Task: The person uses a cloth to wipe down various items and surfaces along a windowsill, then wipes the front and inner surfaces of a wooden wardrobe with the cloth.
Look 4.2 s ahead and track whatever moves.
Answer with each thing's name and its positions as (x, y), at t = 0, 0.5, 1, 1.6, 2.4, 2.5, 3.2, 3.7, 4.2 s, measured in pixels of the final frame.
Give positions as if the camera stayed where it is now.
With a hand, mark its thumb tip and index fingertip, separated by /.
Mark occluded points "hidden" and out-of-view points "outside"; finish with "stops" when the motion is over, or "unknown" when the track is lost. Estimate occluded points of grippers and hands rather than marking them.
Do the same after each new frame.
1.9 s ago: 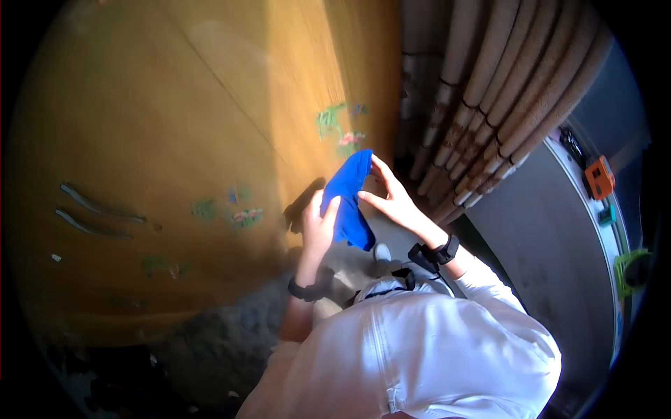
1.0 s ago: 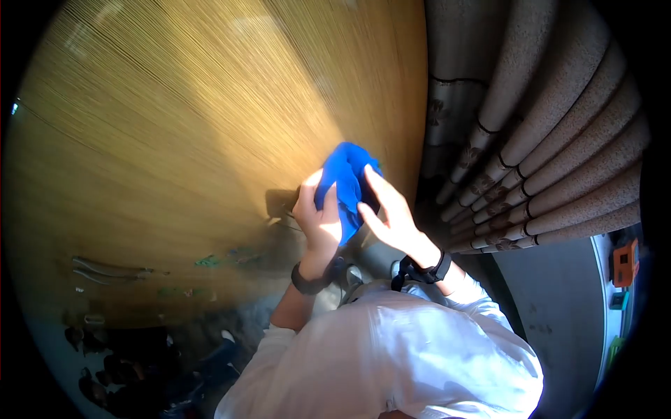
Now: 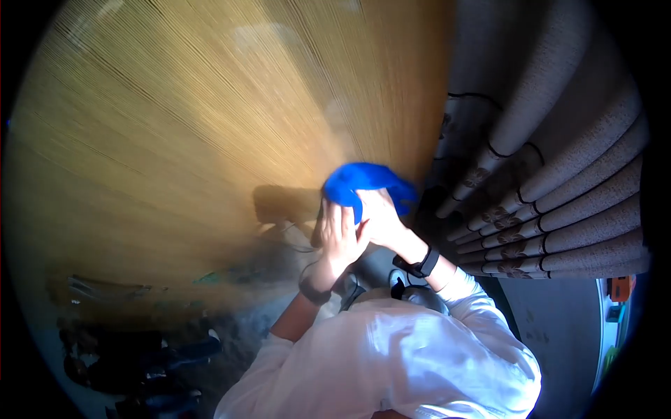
blue cloth: (362, 183) (425, 129) (327, 190) (192, 289) (165, 295) (147, 298) (157, 297) (203, 297) (201, 302)
left hand: (371, 223)/(346, 198) (419, 181)/(426, 152) (313, 248)/(301, 225) (205, 311)/(180, 300) (198, 323)/(168, 313) (182, 327)/(152, 316) (183, 320)/(158, 301) (113, 414)/(102, 415) outside
right hand: (345, 215)/(344, 190) (388, 165)/(401, 134) (293, 223)/(314, 181) (198, 303)/(187, 293) (171, 314)/(155, 302) (156, 318)/(138, 306) (165, 317)/(150, 303) (216, 306)/(193, 297) (220, 312)/(191, 301)

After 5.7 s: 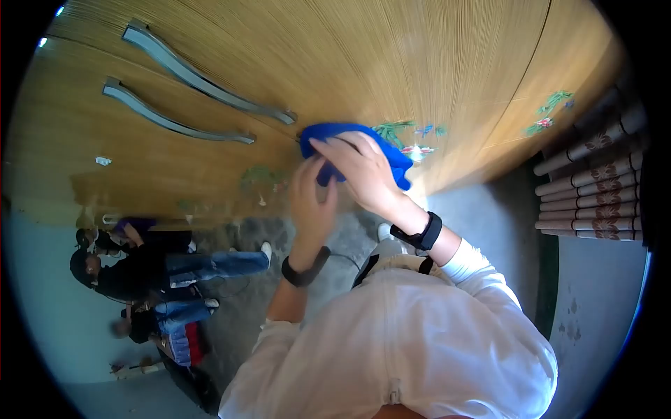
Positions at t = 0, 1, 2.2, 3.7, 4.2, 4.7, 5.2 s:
blue cloth: (354, 149) (309, 172) (379, 224) (217, 280) (210, 227) (202, 220) (227, 258)
wooden wardrobe door without lock: (168, 152) (168, 152) (175, 166) (170, 251) (168, 256) (168, 259) (167, 252)
left hand: (332, 178)/(322, 157) (306, 172)/(302, 156) (201, 223)/(211, 202) (197, 299)/(180, 302) (194, 297)/(177, 300) (191, 300)/(176, 304) (179, 310)/(166, 317)
right hand: (339, 170)/(319, 140) (312, 169)/(308, 157) (389, 222)/(382, 209) (220, 302)/(197, 296) (212, 221)/(196, 199) (216, 226)/(192, 202) (241, 258)/(215, 249)

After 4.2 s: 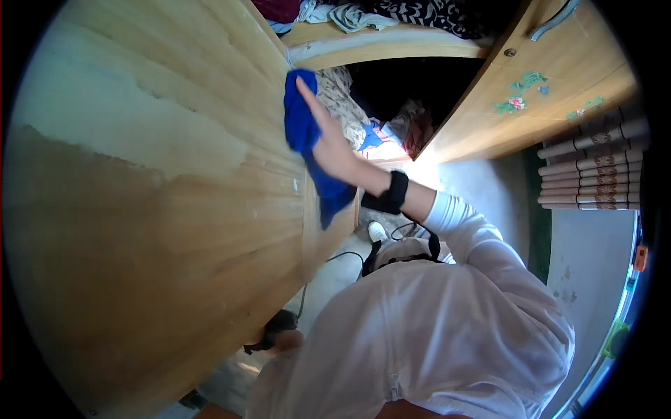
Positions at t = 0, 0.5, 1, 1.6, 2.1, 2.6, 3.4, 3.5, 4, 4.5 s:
blue cloth: (307, 136) (299, 122) (336, 191) (403, 190) (474, 159) (430, 135) (458, 133) (483, 141) (558, 220) (568, 198)
wooden wardrobe door without lock: (178, 204) (178, 210) (181, 195) (217, 161) stops
wooden wardrobe door with lock: (533, 82) (533, 82) (533, 82) (533, 82) (533, 82) (550, 60) (601, 141) (610, 161) (626, 174) (627, 167)
left hand: (232, 275)/(214, 286) (231, 281)/(213, 294) (216, 305)/(194, 324) (425, 213)/(372, 189) (467, 158)/(449, 135) (424, 129)/(412, 110) (457, 131)/(448, 108) (482, 139)/(478, 116) (555, 216)/(566, 201) (567, 192)/(574, 176)
right hand: (308, 129)/(298, 83) (318, 136)/(293, 83) (357, 192)/(316, 176) (407, 193)/(387, 170) (510, 150)/(503, 118) (477, 89)/(475, 79) (525, 203)/(521, 187) (537, 219)/(533, 205) (582, 230)/(597, 236) (601, 242)/(612, 239)

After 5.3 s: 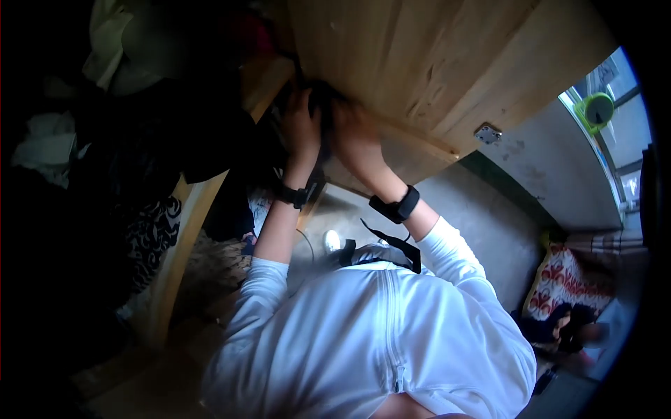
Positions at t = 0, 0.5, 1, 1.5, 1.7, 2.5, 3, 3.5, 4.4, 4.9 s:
blue cloth: (323, 113) (451, 168) (451, 161) (447, 137) (451, 132) (547, 48) (492, 82) (357, 31) (498, 67) (374, 208)
left hand: (315, 107)/(310, 89) (445, 159)/(454, 145) (448, 149)/(463, 129) (433, 135)/(451, 114) (428, 116)/(442, 94) (524, 21)/outside (483, 64)/(514, 49) (338, 7)/outside (479, 57)/(503, 33) (347, 203)/(345, 183)
right hand: (333, 131)/(336, 103) (453, 177)/(467, 160) (440, 184)/(447, 182) (449, 159)/(456, 155) (467, 143)/(467, 140) (541, 50)/(567, 42) (488, 84)/(511, 69) (370, 14)/outside (520, 116)/(521, 100) (490, 127)/(478, 121)

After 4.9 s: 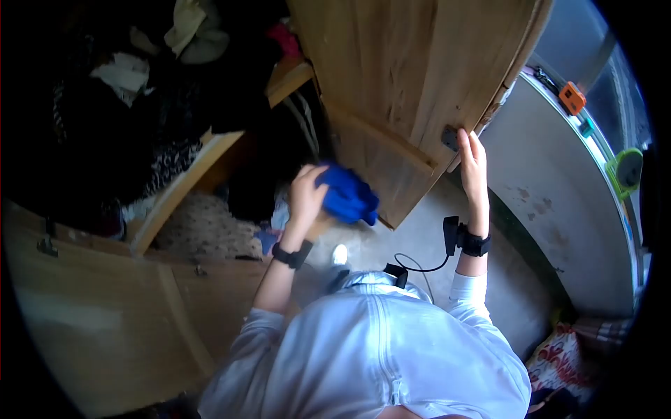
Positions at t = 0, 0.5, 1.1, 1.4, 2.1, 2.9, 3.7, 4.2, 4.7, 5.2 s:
blue cloth: (346, 195) (308, 274) (352, 212) (352, 218) (346, 233) (349, 241) (351, 272) (299, 256) (289, 257) (269, 272)
wooden wardrobe door with lock: (409, 89) (412, 128) (389, 144) (382, 148) (384, 147) (394, 155) (361, 136) (302, 143) stops
left hand: (323, 183)/(325, 165) (297, 263)/(294, 250) (349, 205)/(343, 187) (360, 227)/(357, 217) (349, 242)/(346, 230) (353, 251)/(352, 238) (346, 275)/(351, 267) (303, 263)/(304, 254) (289, 266)/(284, 253) (264, 293)/(256, 283)
right hand: (459, 131)/(452, 129) (441, 155)/(438, 151) (389, 194)/(392, 189) (373, 198)/(380, 189) (349, 207)/(362, 195) (355, 205)/(368, 197) (287, 214)/(312, 201) (292, 256)/(298, 241) (297, 260)/(291, 244) (276, 276)/(269, 262)

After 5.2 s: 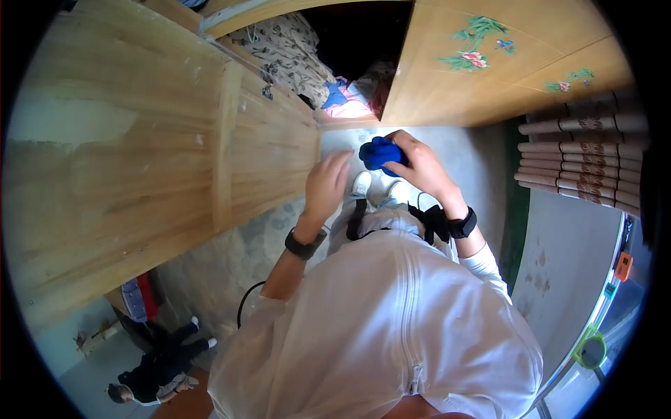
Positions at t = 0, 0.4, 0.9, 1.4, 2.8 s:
blue cloth: (382, 155) (314, 155) (257, 118) (270, 121) (260, 152)
left hand: (350, 168)/(348, 152) (302, 164)/(294, 152) (251, 119)/(256, 118) (271, 123)/(271, 127) (262, 165)/(259, 163)
right hand: (387, 165)/(389, 146) (309, 155)/(312, 138) (247, 111)/(256, 107) (258, 111)/(265, 109) (254, 157)/(253, 142)

